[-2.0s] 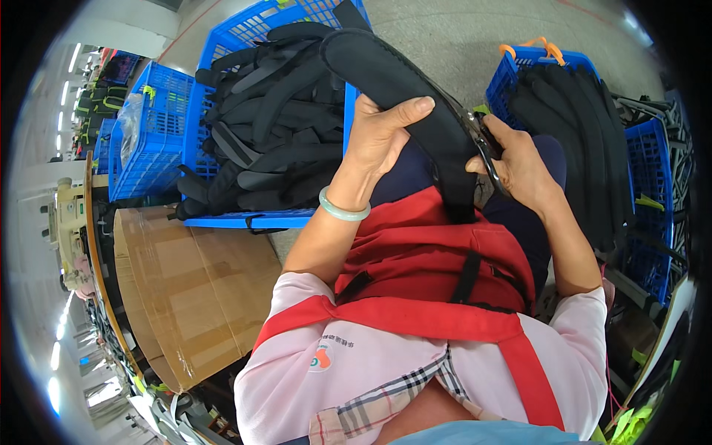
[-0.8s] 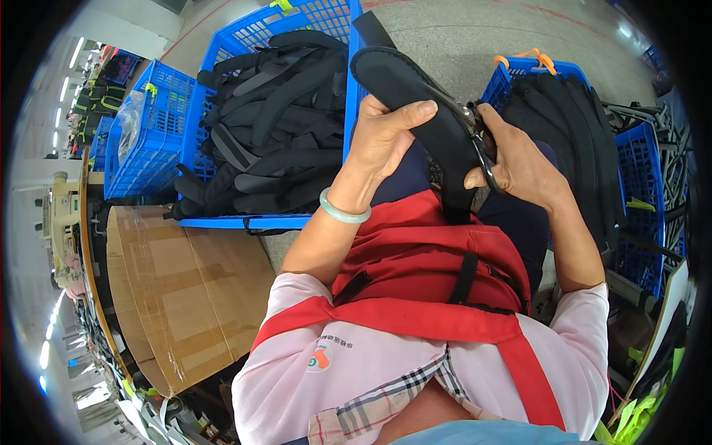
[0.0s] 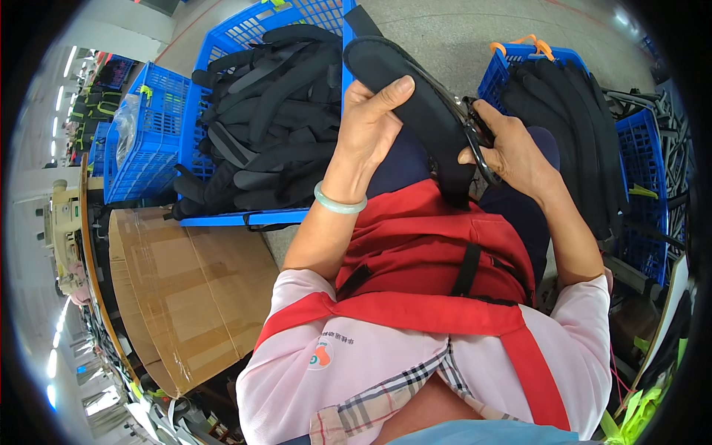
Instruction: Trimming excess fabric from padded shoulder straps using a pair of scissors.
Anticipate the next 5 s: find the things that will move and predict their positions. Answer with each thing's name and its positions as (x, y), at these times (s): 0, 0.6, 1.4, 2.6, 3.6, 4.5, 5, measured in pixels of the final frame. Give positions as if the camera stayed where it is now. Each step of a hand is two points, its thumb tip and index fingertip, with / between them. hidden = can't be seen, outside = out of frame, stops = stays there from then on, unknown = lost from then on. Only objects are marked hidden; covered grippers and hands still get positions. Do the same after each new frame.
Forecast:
black-handled metal scissors: (465, 113) (463, 116) (464, 118) (470, 125) (490, 35) (500, 122) (485, 123)
black padded shoulder strap: (431, 116) (429, 119) (430, 121) (438, 128) (501, 135) (365, 87) (363, 84)
left hand: (406, 83)/(405, 72) (406, 87)/(406, 74) (409, 89)/(409, 77) (420, 94)/(417, 81) (505, 97)/(494, 55) (409, 109)/(401, 93) (411, 114)/(404, 100)
right hand: (454, 163)/(476, 121) (451, 169)/(472, 123) (453, 157)/(475, 130) (456, 169)/(478, 127) (485, 62)/(504, 48) (469, 137)/(477, 134) (459, 142)/(469, 139)

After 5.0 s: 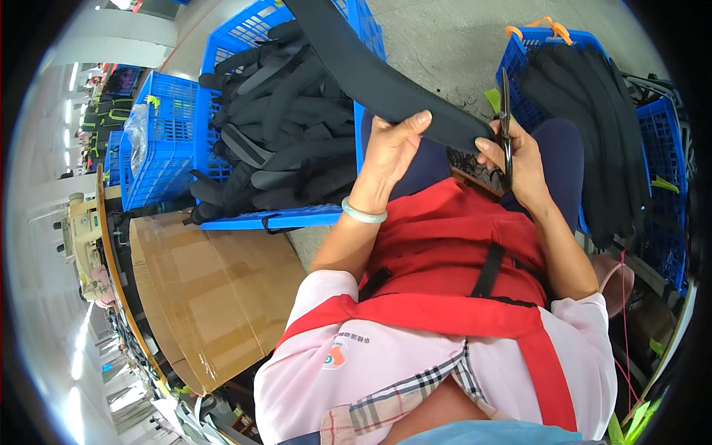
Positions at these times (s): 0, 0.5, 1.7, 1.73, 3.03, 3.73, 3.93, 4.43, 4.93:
black-handled metal scissors: (505, 120) (500, 122) (462, 147) (461, 148) (461, 151) (460, 151) (458, 143) stops
black padded shoulder strap: (373, 83) (438, 76) (416, 130) (415, 130) (424, 150) (413, 148) (422, 151) (419, 157) (426, 159)
left hand: (425, 114)/(417, 99) (476, 169)/(477, 146) (429, 146)/(425, 126) (427, 146)/(423, 126) (418, 139)/(415, 129) (403, 126)/(402, 114) (416, 131)/(412, 121) (408, 137)/(403, 126) (419, 141)/(413, 130)
right hand: (478, 141)/(489, 137) (474, 132)/(487, 124) (470, 184)/(477, 152) (470, 186)/(477, 154) (469, 181)/(474, 155) (468, 177)/(475, 161) (466, 173)/(475, 152) (467, 184)/(469, 153) (468, 183)/(472, 153)

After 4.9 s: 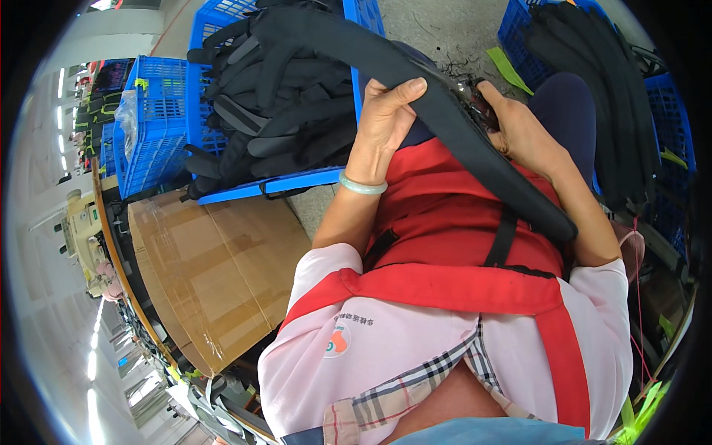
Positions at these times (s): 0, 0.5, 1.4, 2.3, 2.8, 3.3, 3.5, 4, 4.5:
black-handled metal scissors: (463, 91) (464, 94) (456, 85) (585, 57) (610, 123) (580, 75) (573, 64) (529, 49) (538, 50)
black padded shoulder strap: (432, 102) (433, 105) (433, 99) (544, 63) (602, 97) hidden hidden hidden hidden
left hand: (422, 84)/(415, 71) (421, 84)/(415, 70) (416, 74)/(408, 63) outside (481, 68)/(484, 63) (360, 62)/(363, 53) (313, 92)/(313, 86) (327, 173)/(326, 146) (283, 141)/(282, 125)
right hand: (478, 131)/(480, 100) (477, 123)/(481, 103) (466, 107)/(472, 89) (566, 39)/(573, 45) (602, 104)/(602, 108) (569, 80)/(580, 86) (571, 77)/(579, 72) (546, 72)/(553, 62) (546, 71)/(554, 63)

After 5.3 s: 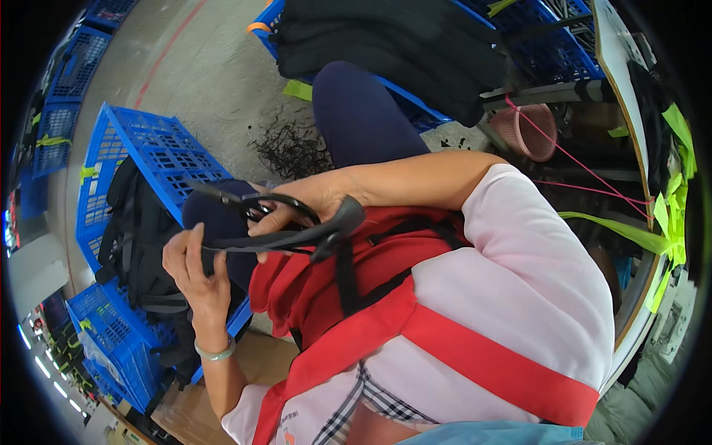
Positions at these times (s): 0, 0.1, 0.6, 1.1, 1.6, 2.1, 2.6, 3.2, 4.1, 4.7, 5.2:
black-handled metal scissors: (239, 202) (247, 198) (238, 191) (250, 179) (257, 191) (273, 221) (277, 216) (273, 212) (267, 219) (269, 208) (266, 207)
black padded shoulder strap: (261, 241) (231, 254) (236, 218) (183, 234) (164, 256) (170, 259) (173, 254) (165, 249) (172, 253) (174, 248) (173, 245)
left hand: (215, 256)/(201, 224) (210, 249)/(192, 222) (243, 249)/(242, 232) (229, 239)/(223, 233) (226, 246)/(215, 240) (233, 250)/(222, 247) (235, 247)/(225, 245) (223, 243)/(211, 237) (230, 250)/(218, 246) (236, 247)/(223, 241) (229, 241)/(219, 237)
right hand: (253, 233)/(271, 243) (253, 228)/(264, 223) (268, 230)/(265, 217) (261, 223)/(268, 210) (274, 223)/(280, 200) (307, 258)/(294, 214) (297, 248)/(299, 216) (301, 253)/(293, 204) (300, 246)/(283, 212) (291, 223)/(284, 206) (289, 227)/(275, 203)

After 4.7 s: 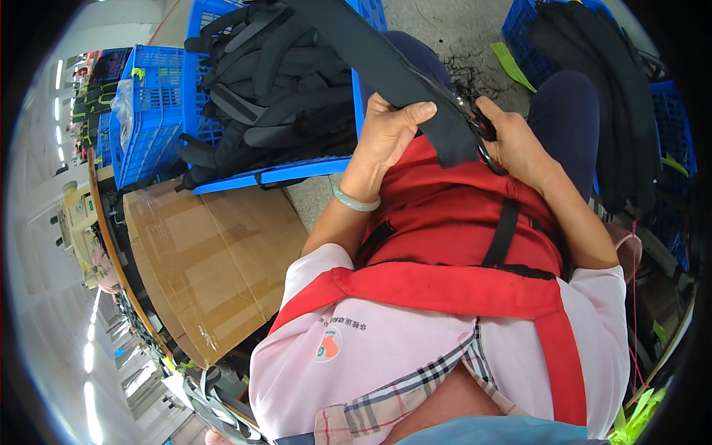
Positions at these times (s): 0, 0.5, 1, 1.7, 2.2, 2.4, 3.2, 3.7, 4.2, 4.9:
black-handled metal scissors: (464, 108) (463, 104) (461, 104) (466, 101) (466, 99) (461, 93) (482, 96) (462, 72) (467, 61) (487, 48)
black padded shoulder strap: (358, 47) (361, 44) (365, 43) (375, 47) (383, 44) (384, 46) (390, 49) (381, 38) (386, 16) (395, 4)
left hand: (421, 104)/(418, 88) (422, 93)/(418, 82) (417, 91)/(413, 78) (423, 81)/(419, 71) (416, 70)/(412, 57) (426, 79)/(419, 65) (427, 82)/(426, 65) (378, 22)/(368, 11) (404, 22)/(396, 8) outside
right hand: (471, 137)/(477, 119) (467, 137)/(472, 109) (474, 141)/(477, 112) (466, 131)/(474, 100) (468, 128)/(475, 107) (471, 132)/(475, 99) (464, 124)/(472, 112) (458, 130)/(475, 83) (459, 120)/(475, 76) (471, 90)/(490, 68)

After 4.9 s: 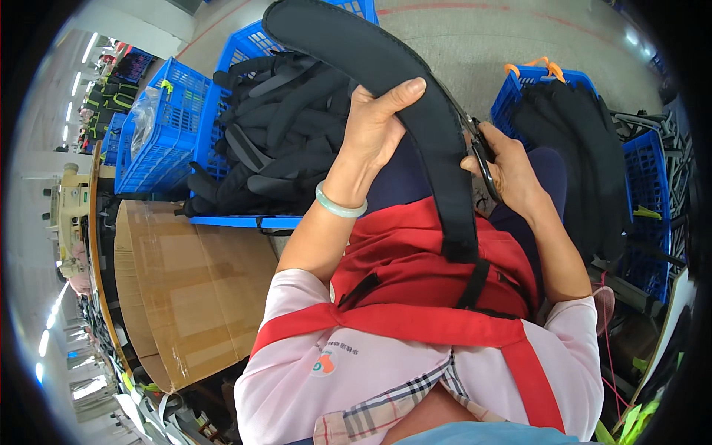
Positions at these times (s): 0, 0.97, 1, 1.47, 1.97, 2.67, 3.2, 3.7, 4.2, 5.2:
black-handled metal scissors: (472, 131) (478, 123) (479, 123) (478, 124) (480, 129) (476, 115) (468, 158) (518, 105) (509, 120) (522, 139)
black padded shoulder strap: (412, 95) (429, 93) (430, 94) (432, 98) (431, 99) (431, 116) (414, 120) (397, 188) (384, 212) (369, 214)
left hand: (419, 84)/(414, 74) (435, 82)/(427, 71) (434, 81)/(427, 70) (439, 84)/(433, 73) (432, 85)/(424, 72) (408, 75)/(409, 63) (414, 116)/(416, 107) (389, 210)/(391, 194) (449, 173)/(446, 164) (483, 198)/(493, 161)
right hand: (456, 165)/(472, 147) (461, 167)/(482, 131) (462, 167)/(480, 130) (463, 168)/(477, 129) (467, 172)/(479, 141) (469, 136)/(471, 147) (456, 175)/(462, 180) (490, 118)/(491, 118) (479, 141)/(482, 141) (494, 154)/(496, 143)

